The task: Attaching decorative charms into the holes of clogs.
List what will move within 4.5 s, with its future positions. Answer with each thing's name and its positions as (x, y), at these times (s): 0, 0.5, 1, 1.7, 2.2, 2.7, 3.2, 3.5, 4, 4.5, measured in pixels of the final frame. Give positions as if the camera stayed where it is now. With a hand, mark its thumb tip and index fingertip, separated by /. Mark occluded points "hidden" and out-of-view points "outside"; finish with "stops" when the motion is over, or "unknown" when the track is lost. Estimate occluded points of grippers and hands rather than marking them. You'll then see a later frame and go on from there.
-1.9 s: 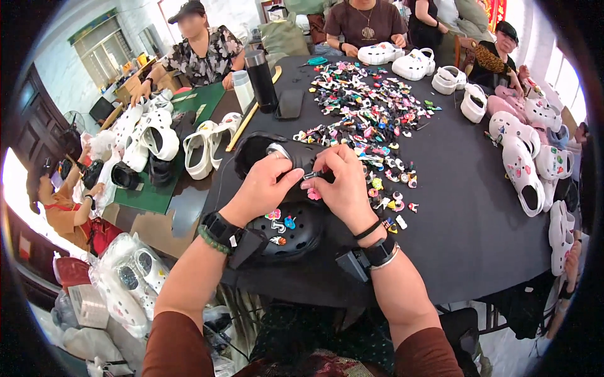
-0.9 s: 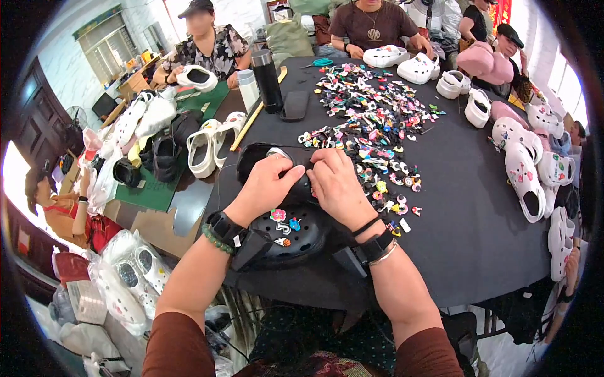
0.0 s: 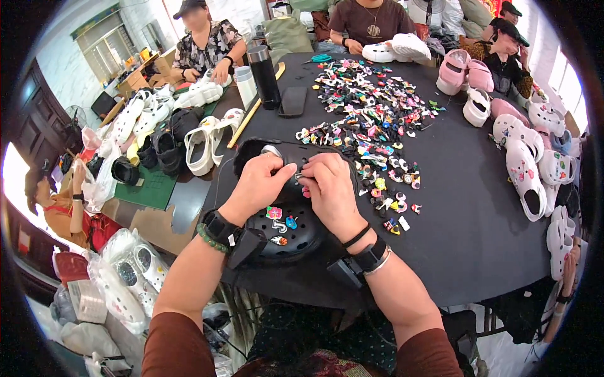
black clog with pink flower charm: (289, 168) (291, 168) (304, 168) (299, 175) (297, 175) (287, 181) (287, 177) (283, 183) (177, 117) (171, 127)
black clog with colorful charms: (281, 234) (281, 234) (281, 234) (281, 234) (281, 234) (281, 234) (281, 234) (261, 236) (195, 150) (210, 129)
left hand: (295, 167)/(273, 176) (291, 169)/(274, 176) (285, 170)/(266, 175) (288, 161)/(268, 174) (289, 168)/(274, 170) (249, 206)/(250, 181) (232, 213)/(253, 174) (233, 211)/(240, 198) (174, 152)/(167, 145) (192, 123)/(185, 125)
right hand: (305, 182)/(308, 174) (290, 186)/(307, 169) (299, 177)/(308, 172) (349, 149)/(360, 160) (339, 153)/(350, 158) (340, 154)/(351, 161) (340, 158)/(349, 164) (338, 161)/(347, 166) (334, 169)/(343, 175) (324, 178)/(334, 181)

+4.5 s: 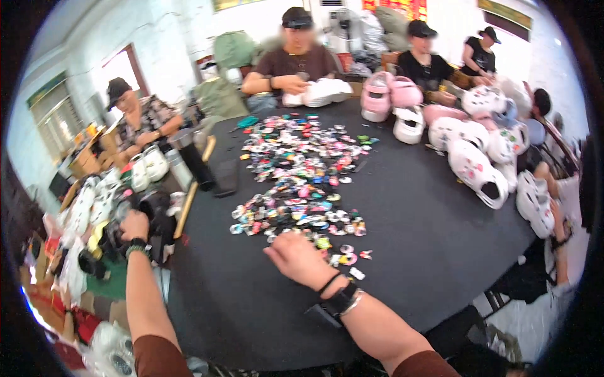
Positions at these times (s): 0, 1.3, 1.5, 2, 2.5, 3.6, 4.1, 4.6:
white clog with pink and red charms: hidden hidden hidden hidden outside (87, 357) (161, 317) (222, 333)
white clog with eight-ball charm: hidden hidden hidden hidden hidden (72, 338) (159, 261) (193, 276)
clear plastic bag: hidden hidden hidden hidden outside (76, 348) (151, 291) (227, 304)
left hand: (139, 214)/(133, 216) (202, 320)/(193, 308) (201, 321)/(195, 308) (208, 324)/(201, 311) (198, 341)/(188, 331) (106, 369)/(93, 373) (164, 337)/(136, 319) (206, 347)/(196, 314)
right hand: (268, 252)/(279, 251) (261, 247)/(271, 246) (263, 246)/(274, 247) (271, 241)/(282, 243) (285, 229)/(297, 231) (274, 245)/(288, 248) (276, 235)/(284, 236) (281, 248)/(289, 249)

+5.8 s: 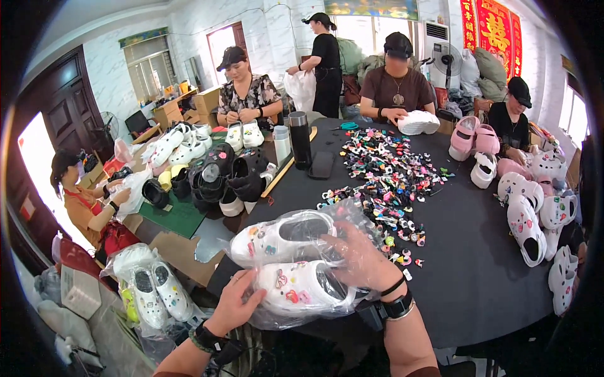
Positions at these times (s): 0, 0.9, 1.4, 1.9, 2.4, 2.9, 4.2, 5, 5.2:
white clog with pink and red charms: (304, 287) (313, 277) (315, 275) (308, 288) (316, 270) (325, 261) (320, 288) stops
white clog with eight-ball charm: (283, 240) (299, 234) (303, 223) (290, 230) (301, 220) (307, 216) (303, 246) stops
clear plastic bag: (302, 264) (291, 259) (282, 252) (264, 256) (236, 256) (245, 270) (216, 255) (227, 245) (226, 239)
red shoe charm: (292, 296) (302, 288) (318, 290) (315, 305) (323, 286) (334, 269) (312, 299) stops
orange fruit charm: hidden hidden (272, 213) (254, 222) (270, 205) hidden (277, 234) (283, 233) (283, 233)
left hand: (264, 295)/(258, 271) (225, 261)/(231, 267) (215, 252)/(222, 244) (218, 256)/(224, 250) (200, 245)/(199, 239) (219, 256)/(208, 251) (198, 264)/(197, 254) (223, 290)/(220, 266) (203, 278)/(204, 271)
right hand: (332, 270)/(327, 236) (337, 257)/(344, 241) (346, 254)/(359, 236) (345, 261)/(352, 244) (353, 248)/(360, 231) (361, 241)/(367, 227) (339, 267)/(348, 249) (345, 272)/(357, 257) (344, 273)/(356, 256)

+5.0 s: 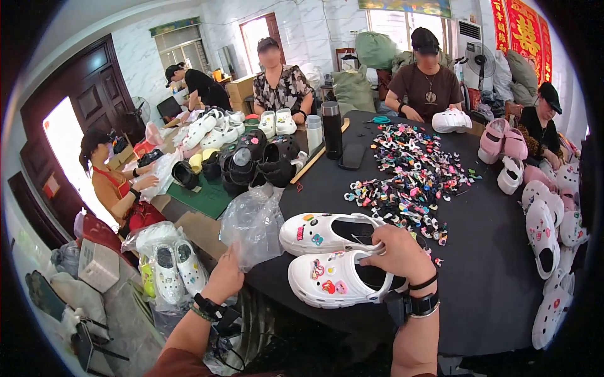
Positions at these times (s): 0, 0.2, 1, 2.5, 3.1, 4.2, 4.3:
white clog with pink and red charms: (342, 278) (341, 279) (342, 279) (292, 261) (285, 240) (301, 219) (300, 220)
white clog with eight-ball charm: (331, 234) (331, 234) (331, 234) (326, 227) (335, 250) (352, 260) (352, 260)
clear plastic bag: (252, 226) (251, 221) (201, 149) (187, 209) stops
orange fruit charm: (308, 218) (308, 218) (309, 217) (320, 192) (358, 224) (363, 240) (363, 240)
left hand: (243, 270)/(243, 247) (225, 258)/(226, 250) (225, 175)/(214, 164) (270, 251)/(254, 229) (266, 232)/(288, 216) (287, 190)/(303, 206) (294, 186)/(307, 201)
right hand: (364, 263)/(378, 249) (363, 264)/(377, 248) (364, 258)/(374, 243) (361, 233)/(368, 215) (338, 288)/(346, 279) (375, 218)/(373, 219) (369, 222)/(372, 218)

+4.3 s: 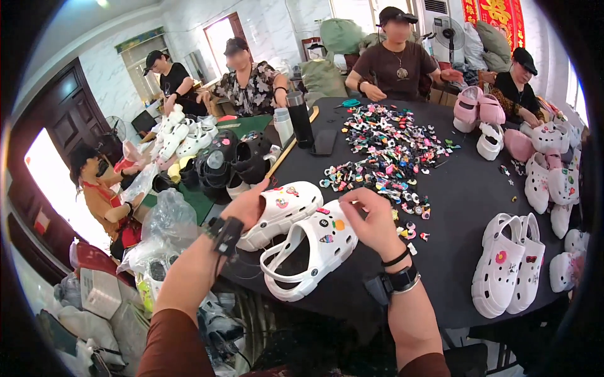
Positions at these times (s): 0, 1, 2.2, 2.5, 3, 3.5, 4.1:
white clog with pink and red charms: (278, 213) (336, 179) (338, 185) (338, 188) (332, 176) (270, 202) (266, 200)
white clog with eight-ball charm: (312, 249) (312, 249) (312, 249) (312, 249) (312, 249) (312, 249) (325, 245)
red shoe charm: hidden (357, 179) (367, 190) (381, 180) (395, 184) hidden hidden
left hand: (268, 181)/(284, 194) (349, 191)/(354, 188) (357, 207)/(364, 198) (365, 210)/(368, 201) (324, 179)/(326, 185) (257, 183)/(267, 181) (297, 229)/(313, 228)
right hand: (343, 205)/(346, 201) (363, 194)/(381, 171) (366, 196)/(370, 186) (383, 180)/(382, 180) (401, 181)/(403, 180) (388, 201)/(393, 200) (362, 206)/(367, 197)

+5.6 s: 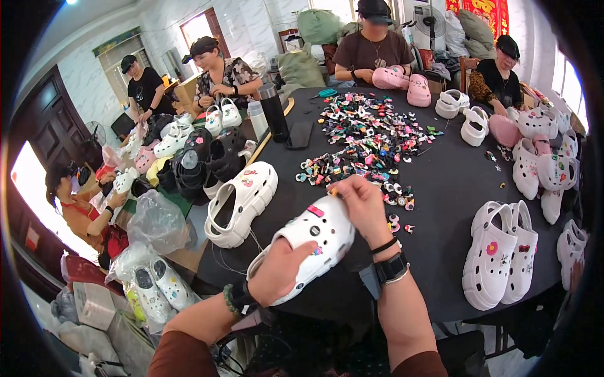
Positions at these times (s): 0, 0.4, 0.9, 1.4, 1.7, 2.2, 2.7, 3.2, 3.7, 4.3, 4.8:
white clog with pink and red charms: (242, 202) (242, 202) (242, 202) (242, 202) (242, 202) (242, 202) (242, 202) (234, 195) (233, 195) (204, 212) (158, 140)
white clog with eight-ball charm: (304, 249) (315, 249) (314, 250) (292, 228) (271, 212) (275, 212) (275, 212) (276, 211) (274, 208) (247, 189) (195, 109)
orange fruit charm: (334, 191) (376, 173) hidden hidden hidden hidden hidden hidden hidden hidden hidden
left hand: (315, 244)/(318, 228) (326, 255)/(332, 243) (282, 279)/(280, 258) (269, 284)/(258, 268) (261, 258)/(248, 236) (260, 268)/(251, 232) (259, 268)/(258, 229) (258, 262)/(253, 237) (260, 258)/(252, 232) (241, 252)/(224, 231) (177, 164)/(167, 145)
right hand: (338, 184)/(334, 191) (378, 172)/(380, 172) (365, 189)/(369, 179) (366, 191)/(368, 184) (365, 191)/(367, 186) (363, 193)/(365, 189) (359, 196)/(362, 194) (357, 197)/(360, 196) (354, 199)/(357, 198) (353, 201)/(355, 201) (351, 207)/(352, 205)

